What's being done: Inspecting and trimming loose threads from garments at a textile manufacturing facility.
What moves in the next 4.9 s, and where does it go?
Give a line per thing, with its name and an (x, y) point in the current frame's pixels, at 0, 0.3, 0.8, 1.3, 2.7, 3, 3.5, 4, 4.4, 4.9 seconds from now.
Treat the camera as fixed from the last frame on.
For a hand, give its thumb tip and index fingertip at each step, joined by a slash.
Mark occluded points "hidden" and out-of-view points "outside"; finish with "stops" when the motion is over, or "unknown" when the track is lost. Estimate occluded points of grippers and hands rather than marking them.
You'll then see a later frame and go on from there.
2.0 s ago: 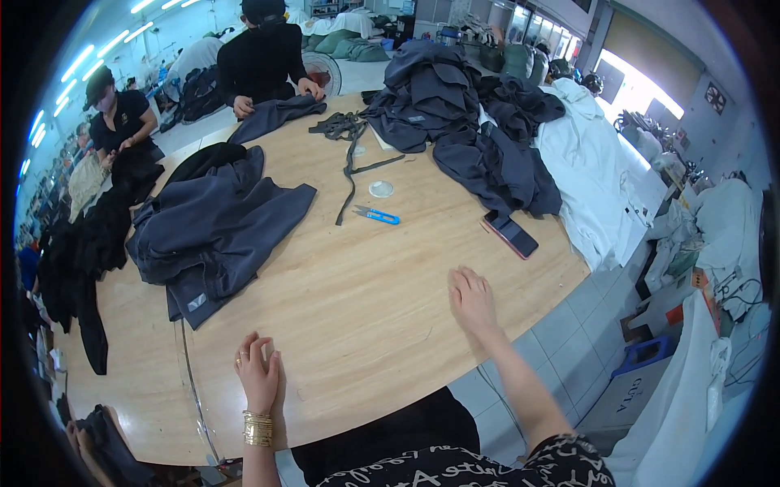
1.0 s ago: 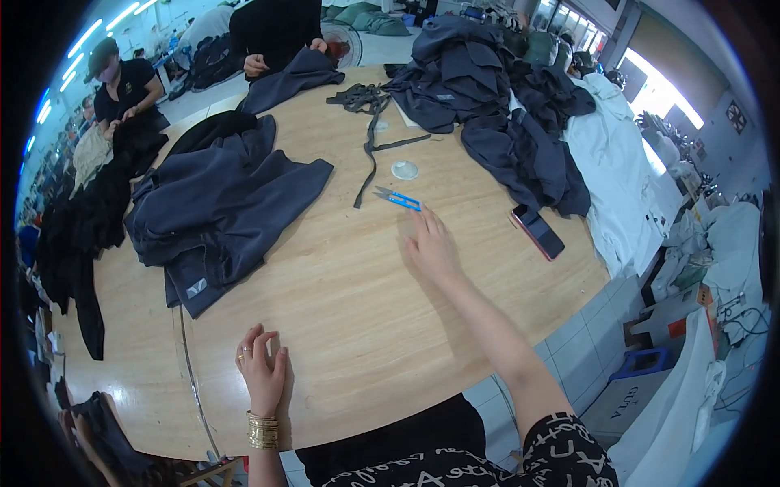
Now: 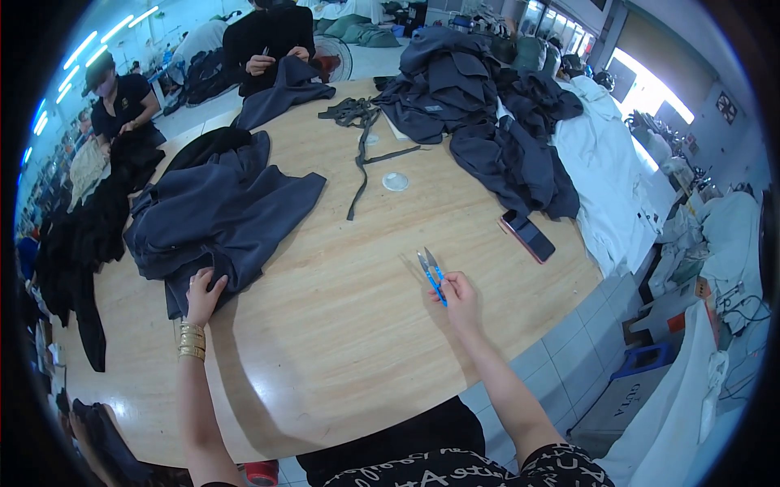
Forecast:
blue thread snips: (434, 278) (442, 268) (481, 308) (458, 307) (450, 322) (451, 322) (445, 324) (445, 364) (409, 280) (416, 277)
dark gray shorts: (241, 225) (211, 198) (308, 335) (299, 333) (303, 341) (296, 342) (296, 338) (295, 346) (281, 344) (285, 342)
left hand: (219, 277)/(213, 274) (135, 181)/(144, 169) (375, 379)/(378, 353) (368, 403)/(342, 361) (276, 427)/(253, 391) (279, 424)/(247, 393) (279, 423)/(248, 395) (301, 452)/(298, 427) (242, 384)/(255, 394) (232, 389)/(244, 405)
right hand: (443, 279)/(441, 279) (447, 271)/(444, 272) (476, 315)/(479, 298) (441, 311)/(440, 312) (459, 320)/(444, 300) (459, 320)/(445, 301) (455, 324)/(443, 305) (444, 358)/(422, 340) (401, 282)/(407, 296) (405, 279)/(410, 291)

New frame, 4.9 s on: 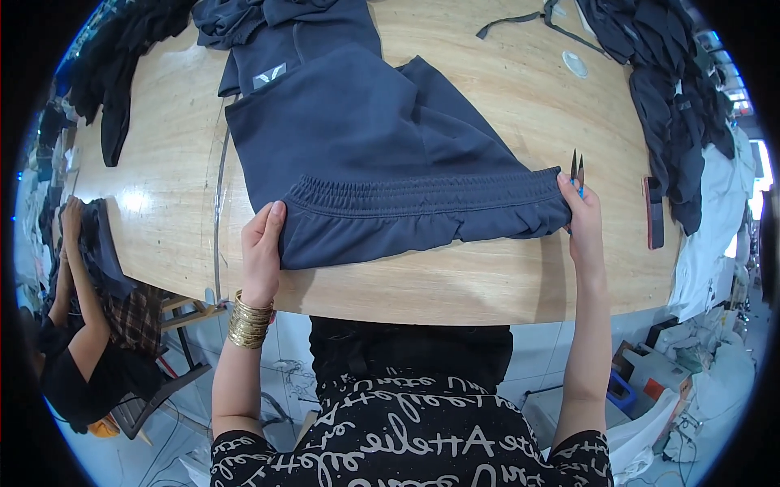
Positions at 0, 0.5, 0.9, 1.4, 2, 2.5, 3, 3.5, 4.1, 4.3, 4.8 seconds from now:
blue thread snips: (578, 179) (568, 185) (571, 191) (560, 192) (700, 232) (685, 251) (643, 284) (651, 219) (643, 188) (626, 256) (611, 255)
dark gray shorts: (384, 164) (380, 165) (381, 166) (380, 170) (511, 217) (513, 227) (468, 175) (460, 208) (480, 199) (476, 222) (457, 232)
left hand: (278, 203)/(284, 228) (291, 207)/(289, 234) (294, 204)/(296, 230) (354, 219)/(345, 234) (346, 231)/(345, 229) (340, 214)/(351, 215) (246, 236)/(263, 222) (304, 169)/(311, 157) (357, 29)/(355, 30) (289, 169)/(286, 155) (296, 184)/(299, 175)
right hand: (562, 172)/(557, 186) (554, 178)/(543, 189) (552, 187)/(543, 197) (538, 189)/(545, 176) (682, 213)/(678, 212) (675, 235)/(676, 225) (618, 284)/(617, 275) (636, 213)/(630, 216) (631, 172)/(630, 185) (617, 248)/(620, 259) (595, 250)/(587, 257)

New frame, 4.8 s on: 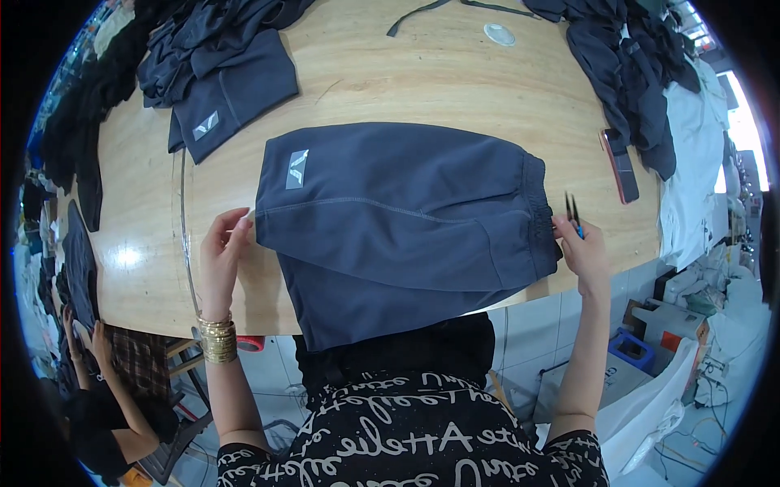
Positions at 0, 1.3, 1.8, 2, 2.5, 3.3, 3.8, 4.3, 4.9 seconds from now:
blue thread snips: (574, 219) (549, 228) (545, 248) (540, 253) (535, 249) (531, 252) (555, 253) (475, 246) (502, 269)
dark gray shorts: (402, 231) (420, 239) (429, 238) (431, 240) (421, 242) stops
left hand: (242, 220)/(246, 211) (353, 227)/(351, 173) (388, 241)/(368, 187) (390, 243)/(390, 194) (320, 210)/(352, 212) (394, 239)/(403, 239) (383, 247)/(400, 238) (401, 262)/(414, 267) (412, 261)/(426, 257)
right hand: (554, 217)/(549, 226) (509, 230)/(509, 219) (514, 238)/(509, 235) (507, 241)/(504, 249) (508, 240)/(505, 252) (502, 241)/(503, 255) (528, 234)/(530, 243) (443, 245)/(446, 206) (459, 258)/(465, 235)

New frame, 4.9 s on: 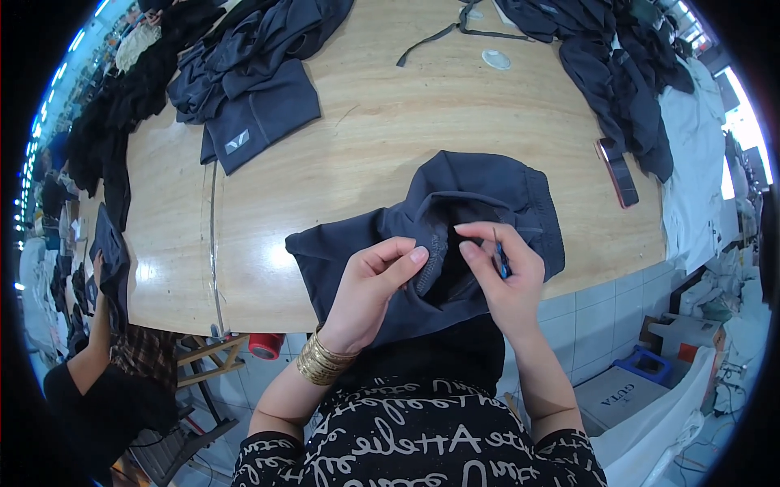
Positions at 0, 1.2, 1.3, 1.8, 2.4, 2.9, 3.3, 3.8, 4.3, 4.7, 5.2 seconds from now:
blue thread snips: (501, 258) (481, 270) (479, 267) (472, 261) (486, 266) (469, 260) (470, 257) (488, 257) (498, 258) (494, 257) (495, 268)
dark gray shorts: (427, 241) (434, 238) (434, 238) (431, 236) (431, 237) (434, 235) (436, 234) (436, 233) (435, 233) (438, 230) (446, 229)
left hand: (420, 251)/(433, 250) (420, 250)/(435, 247) (418, 248)/(434, 246) (418, 250)/(438, 250) (425, 258)/(436, 249) (429, 255)/(447, 248) (433, 254)/(451, 248) (429, 257)/(443, 250) (429, 257)/(435, 246) (439, 245)/(446, 246) (435, 256)/(430, 245)
right hand: (462, 250)/(466, 229) (456, 275)/(476, 256) (457, 274)/(476, 256) (451, 267)/(472, 253) (460, 270)/(480, 255) (455, 266)/(474, 259) (457, 263)/(476, 256) (469, 261)/(480, 252) (476, 259)/(494, 238) (473, 262)/(488, 241) (474, 270)/(495, 255)

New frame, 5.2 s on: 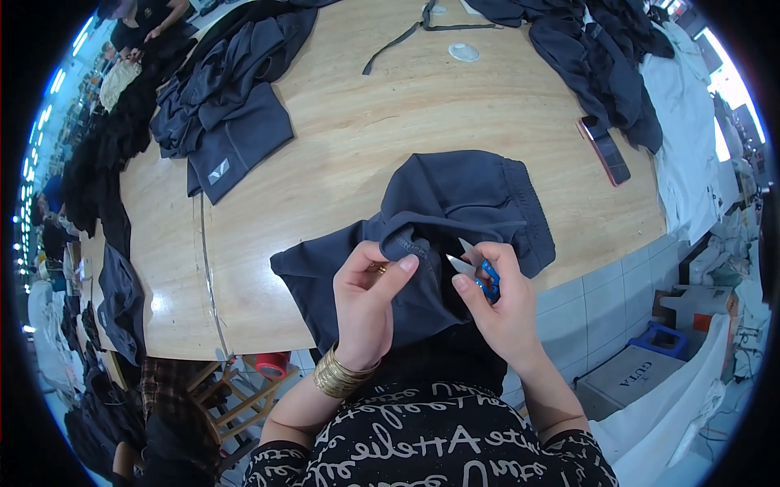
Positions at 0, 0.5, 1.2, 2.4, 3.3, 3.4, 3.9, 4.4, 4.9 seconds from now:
blue thread snips: (475, 270) (448, 265) (449, 267) (431, 263) (503, 231) (497, 236) (522, 232) (492, 276) (474, 269)
dark gray shorts: (417, 237) (418, 238) (418, 237) (412, 238) (432, 247) (434, 249) (427, 246) (428, 241) (433, 239)
left hand: (409, 265)/(403, 255) (411, 259)/(407, 256) (410, 263)/(403, 249) (390, 253)/(390, 240) (430, 245)/(438, 199) (443, 231)/(449, 192) (415, 233)/(414, 251) (440, 253)/(443, 263) (441, 253)/(443, 264)
right hand: (453, 275)/(474, 256) (435, 273)/(456, 256) (436, 273)/(456, 260) (423, 274)/(434, 259) (481, 238)/(485, 235) (472, 248)/(471, 243) (490, 262)/(485, 226) (475, 287)/(493, 259) (469, 281)/(486, 258)

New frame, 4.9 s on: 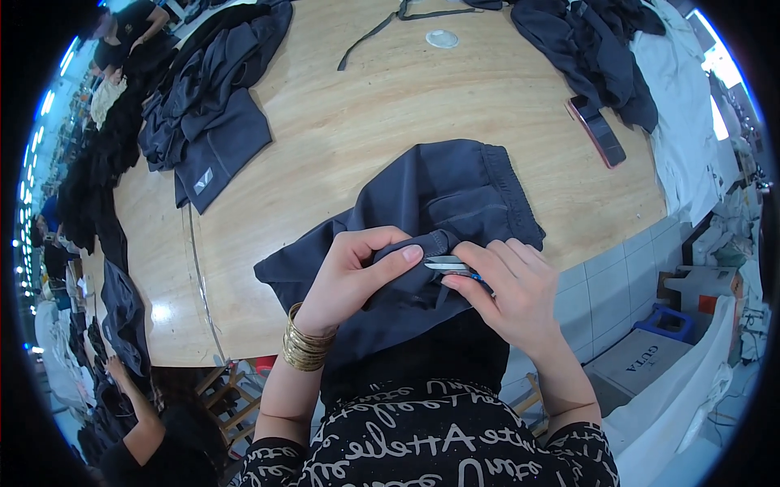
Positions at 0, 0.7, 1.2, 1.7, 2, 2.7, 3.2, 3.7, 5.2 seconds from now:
blue thread snips: (453, 267) (488, 238) (539, 217) (438, 243) (412, 273) (531, 220) (506, 233) (510, 225) (459, 241)
dark gray shorts: (408, 237) (419, 246) (397, 251) (393, 235) (411, 222) (434, 244) (439, 244) (444, 239) (452, 179)
left hand: (417, 251)/(421, 262) (376, 254)/(376, 224) (264, 280)/(259, 269) (288, 271)/(279, 262) (357, 274)/(374, 263) (357, 262)/(364, 261) (424, 276)/(417, 263) (396, 249)/(403, 244) (426, 236)/(421, 226)
right hand: (449, 279)/(466, 255) (442, 248)/(453, 237) (514, 213)/(518, 196) (433, 234)/(418, 212) (382, 285)/(385, 270) (496, 222)/(506, 235) (468, 237)/(479, 255) (482, 215)/(491, 199) (450, 251)/(466, 236)

